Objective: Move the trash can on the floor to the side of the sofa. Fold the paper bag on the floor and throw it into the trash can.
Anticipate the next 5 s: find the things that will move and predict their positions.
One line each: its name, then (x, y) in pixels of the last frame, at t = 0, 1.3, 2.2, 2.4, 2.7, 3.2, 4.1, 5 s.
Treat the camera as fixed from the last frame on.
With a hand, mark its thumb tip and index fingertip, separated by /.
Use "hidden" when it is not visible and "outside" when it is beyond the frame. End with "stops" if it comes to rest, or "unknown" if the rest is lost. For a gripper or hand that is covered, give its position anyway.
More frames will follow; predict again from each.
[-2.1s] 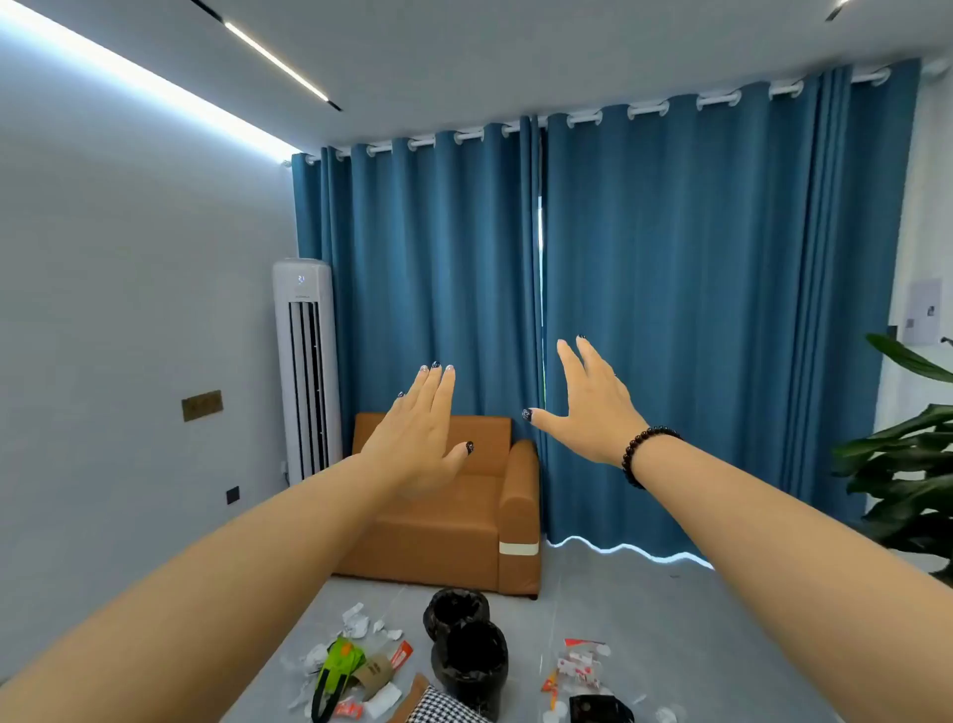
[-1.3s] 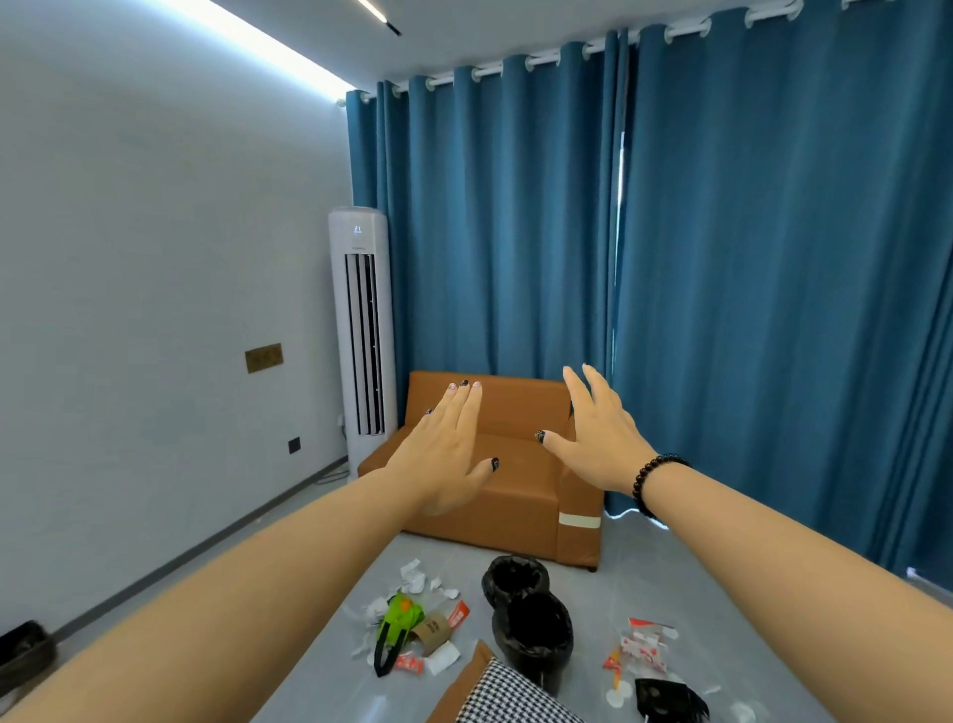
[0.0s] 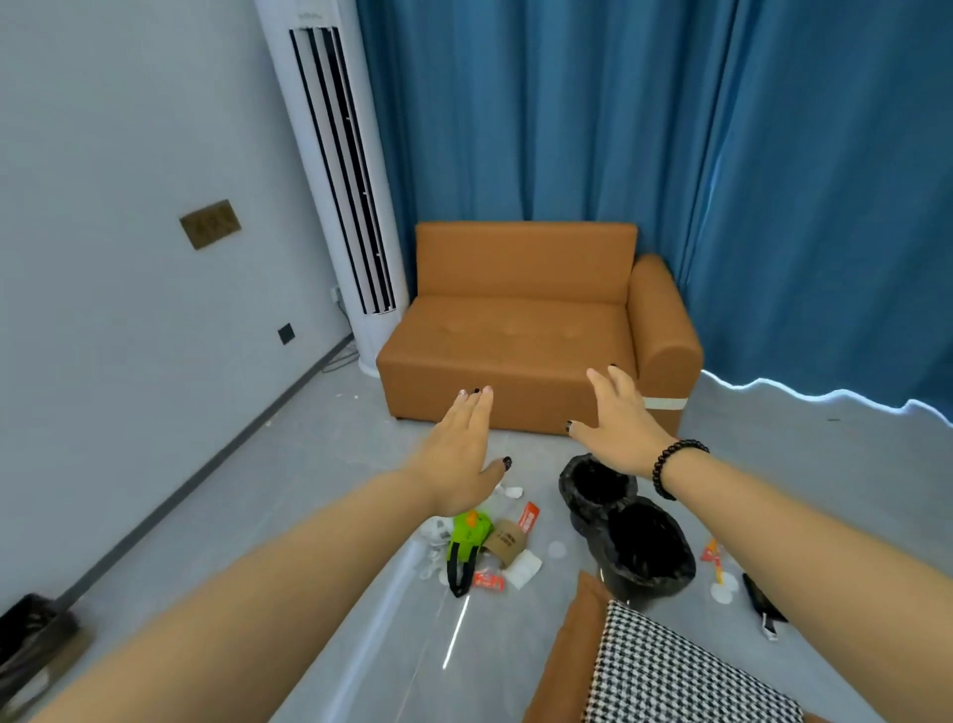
small trash can with black liner: (596, 486) (596, 486) (596, 486) (597, 491) (611, 494) (635, 456) stops
large trash can with black liner: (642, 549) (642, 549) (642, 549) (647, 551) (647, 556) (640, 513) (617, 489) (617, 489)
left hand: (508, 453)/(485, 385) (535, 377)/(536, 354) (576, 489)/(561, 487) (578, 490)/(577, 500) (597, 468)/(597, 478) (580, 474)/(579, 479) (490, 476)/(489, 475) (490, 525)/(488, 521)
right hand: (568, 419)/(590, 367) (576, 395)/(602, 383) (590, 503)/(610, 504) (593, 523)/(609, 516) (597, 523)/(607, 510) (600, 502)/(594, 487) (521, 478)/(528, 472) (516, 503)/(516, 506)

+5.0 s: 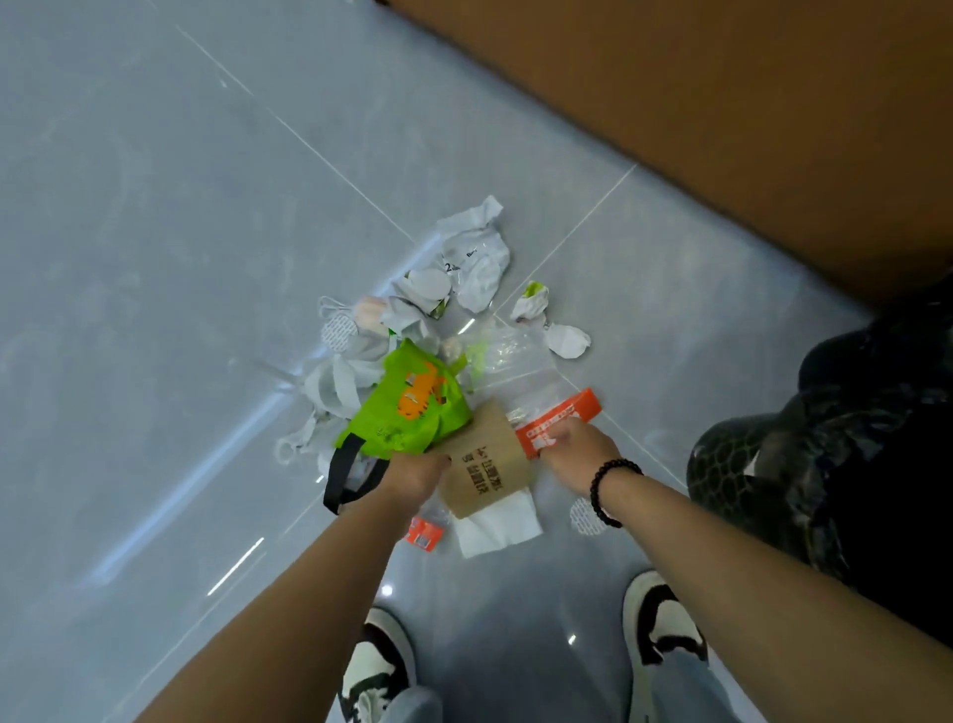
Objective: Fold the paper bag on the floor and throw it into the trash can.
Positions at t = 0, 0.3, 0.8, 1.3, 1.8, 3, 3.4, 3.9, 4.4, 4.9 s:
brown paper bag: (482, 459) (490, 461) (540, 438) (588, 426) (746, 503) outside outside outside outside outside
left hand: (446, 463)/(441, 461) (476, 476)/(471, 489) (509, 439)/(488, 449) (562, 420)/(542, 394) (730, 654)/(761, 472) outside outside unknown
right hand: (544, 448)/(540, 451) (529, 474)/(525, 468) (551, 425)/(565, 426) (608, 409)/(623, 393) (849, 480)/(833, 445) outside unknown

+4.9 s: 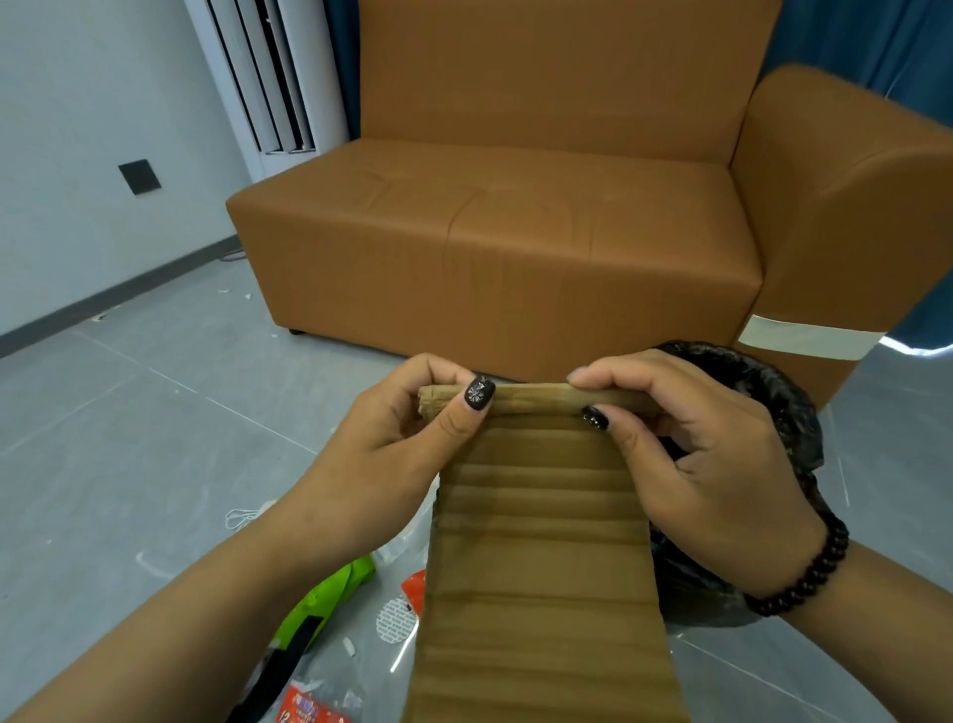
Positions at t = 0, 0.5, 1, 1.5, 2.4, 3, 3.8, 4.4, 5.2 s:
brown paper bag: (539, 552) (539, 543) (540, 558) (543, 533) (543, 479) (532, 482) (543, 436) (519, 455) (539, 417)
left hand: (502, 388)/(493, 410) (493, 419)/(496, 389) (505, 429)/(507, 394) (504, 430)/(502, 423) (504, 425)/(499, 390) (507, 406)/(504, 393) (496, 408)/(487, 339) (484, 407)/(493, 414) (505, 392)/(502, 397)
right hand: (604, 396)/(573, 371) (580, 420)/(560, 413) (582, 411)/(557, 384) (574, 408)/(557, 384) (567, 417)/(562, 362) (578, 420)/(561, 374) (602, 403)/(580, 347) (562, 438)/(555, 392) (603, 431)/(591, 380)

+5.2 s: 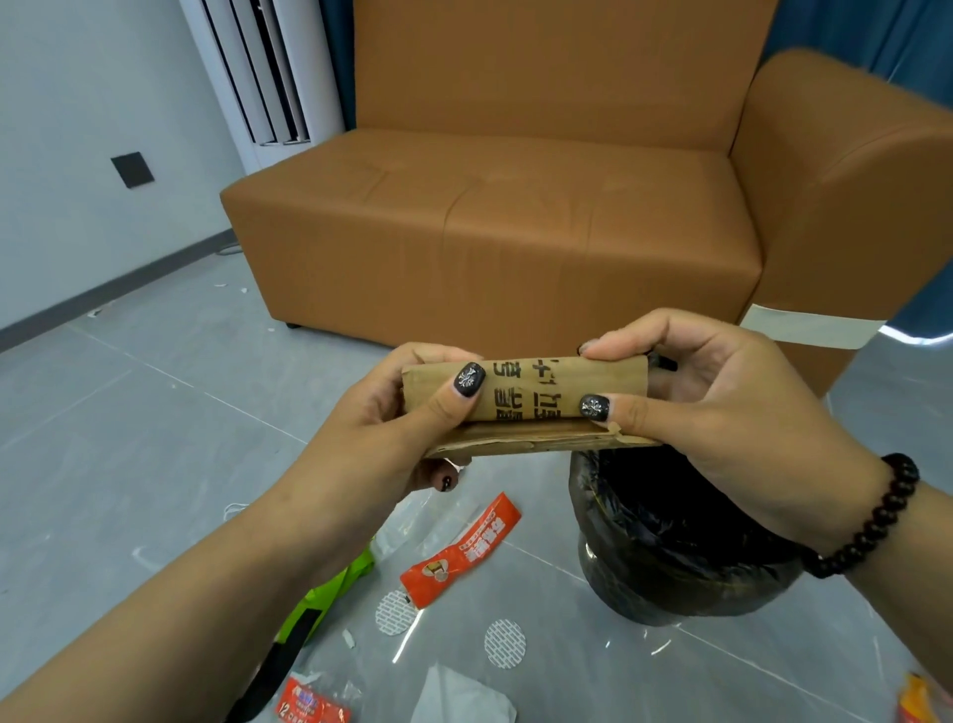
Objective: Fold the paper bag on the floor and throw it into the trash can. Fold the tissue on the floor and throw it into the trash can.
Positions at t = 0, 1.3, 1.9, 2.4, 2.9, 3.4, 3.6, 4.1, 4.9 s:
brown paper bag: (529, 402) (669, 443) (667, 496) (666, 531) stops
white tissue: (462, 698) (462, 698) (462, 698) (462, 698) (462, 698) (462, 698) (462, 698) (462, 698) (421, 599)
round white printed seal: (505, 643) (505, 643) (505, 643) (505, 643) (505, 643) (490, 640) (492, 642) (462, 684) (445, 561)
left hand: (497, 380)/(495, 385) (489, 439)/(516, 419) (464, 442)/(493, 451) (469, 460)/(486, 473) (429, 521)/(447, 522) (416, 555)/(415, 549) (406, 561)/(408, 553) (409, 562)/(407, 553) (422, 534)/(397, 493)
right hand: (597, 419)/(585, 367) (686, 419)/(696, 391) (627, 484)/(625, 469) (628, 380)/(611, 383) (467, 561)/(469, 569) (498, 652)/(492, 612) (507, 643)/(495, 608) (457, 706)/(465, 652) (437, 569)/(439, 554)

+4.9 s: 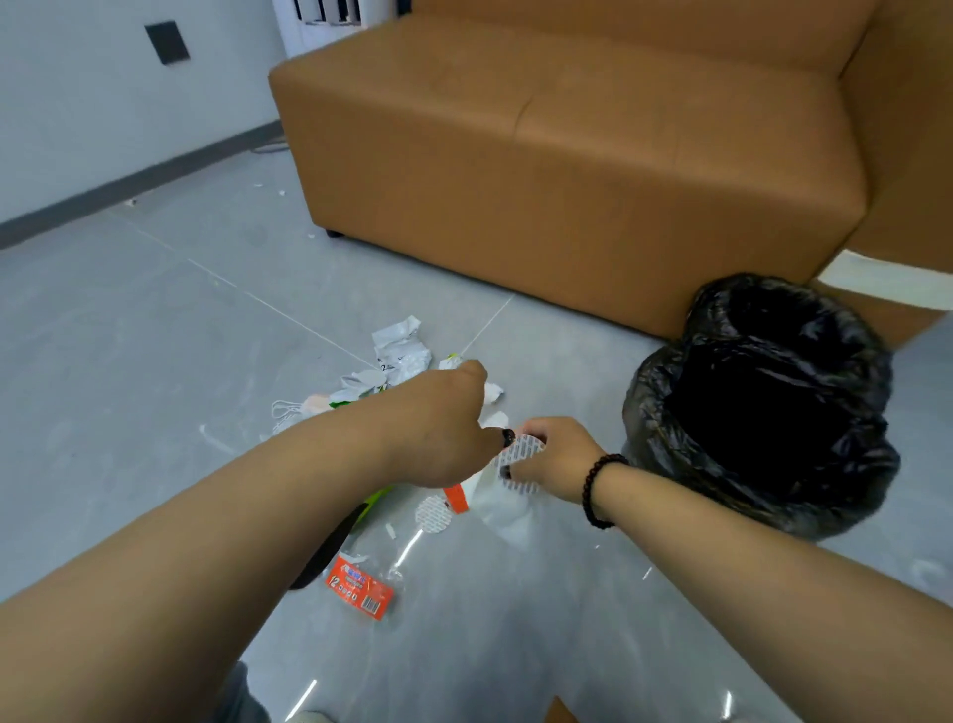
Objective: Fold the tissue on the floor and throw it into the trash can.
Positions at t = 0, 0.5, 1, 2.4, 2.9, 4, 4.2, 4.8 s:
white tissue: (499, 492) (562, 436) (543, 425) (666, 406) (653, 434) (734, 388) (735, 432) (730, 470)
round white printed seal: (521, 462) (619, 412) (765, 410) hidden hidden hidden hidden hidden
left hand: (517, 428)/(484, 390) (534, 401)/(528, 412) (563, 410)/(538, 420) (704, 361)/(666, 367) (606, 352)/(643, 335) (570, 379)/(591, 352) (555, 378)/(568, 354) (461, 429)/(467, 417)
right hand: (505, 470)/(510, 456) (588, 428)/(583, 388) (771, 402)/(781, 373) (775, 342)/(725, 370) (813, 361)/(734, 335) (795, 382)/(783, 380) (780, 428)/(773, 443) (541, 498)/(524, 489)

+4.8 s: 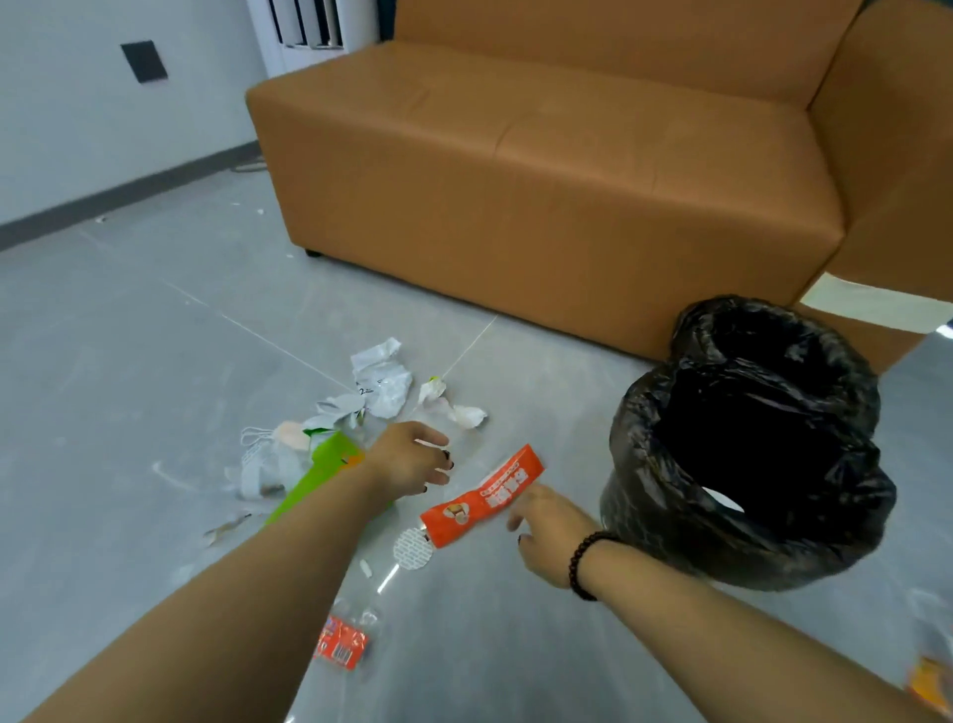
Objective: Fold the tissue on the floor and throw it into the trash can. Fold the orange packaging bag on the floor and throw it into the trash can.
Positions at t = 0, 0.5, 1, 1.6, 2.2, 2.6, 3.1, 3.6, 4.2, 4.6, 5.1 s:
long orange packaging bag: (482, 496) (487, 473) (503, 455) (645, 503) hidden hidden hidden hidden hidden hidden hidden
left hand: (439, 463)/(445, 450) (439, 514)/(412, 507) (443, 491)/(438, 494) (511, 385)/(503, 395) (477, 329)/(489, 332) (413, 257)/(429, 273) (441, 311)/(455, 325) (591, 376)/(591, 392) (536, 439)/(599, 427) (604, 415)/(579, 410) (616, 483)/(607, 424)
right hand: (525, 535)/(507, 526) (521, 570)/(516, 574) (523, 570)/(520, 585) (552, 468)/(559, 371) (642, 504)/(627, 493) (643, 537)/(598, 471) (628, 521)/(606, 481) (648, 449)/(638, 442) (636, 470)/(612, 439) (658, 415)/(637, 407) (658, 419)/(651, 363)

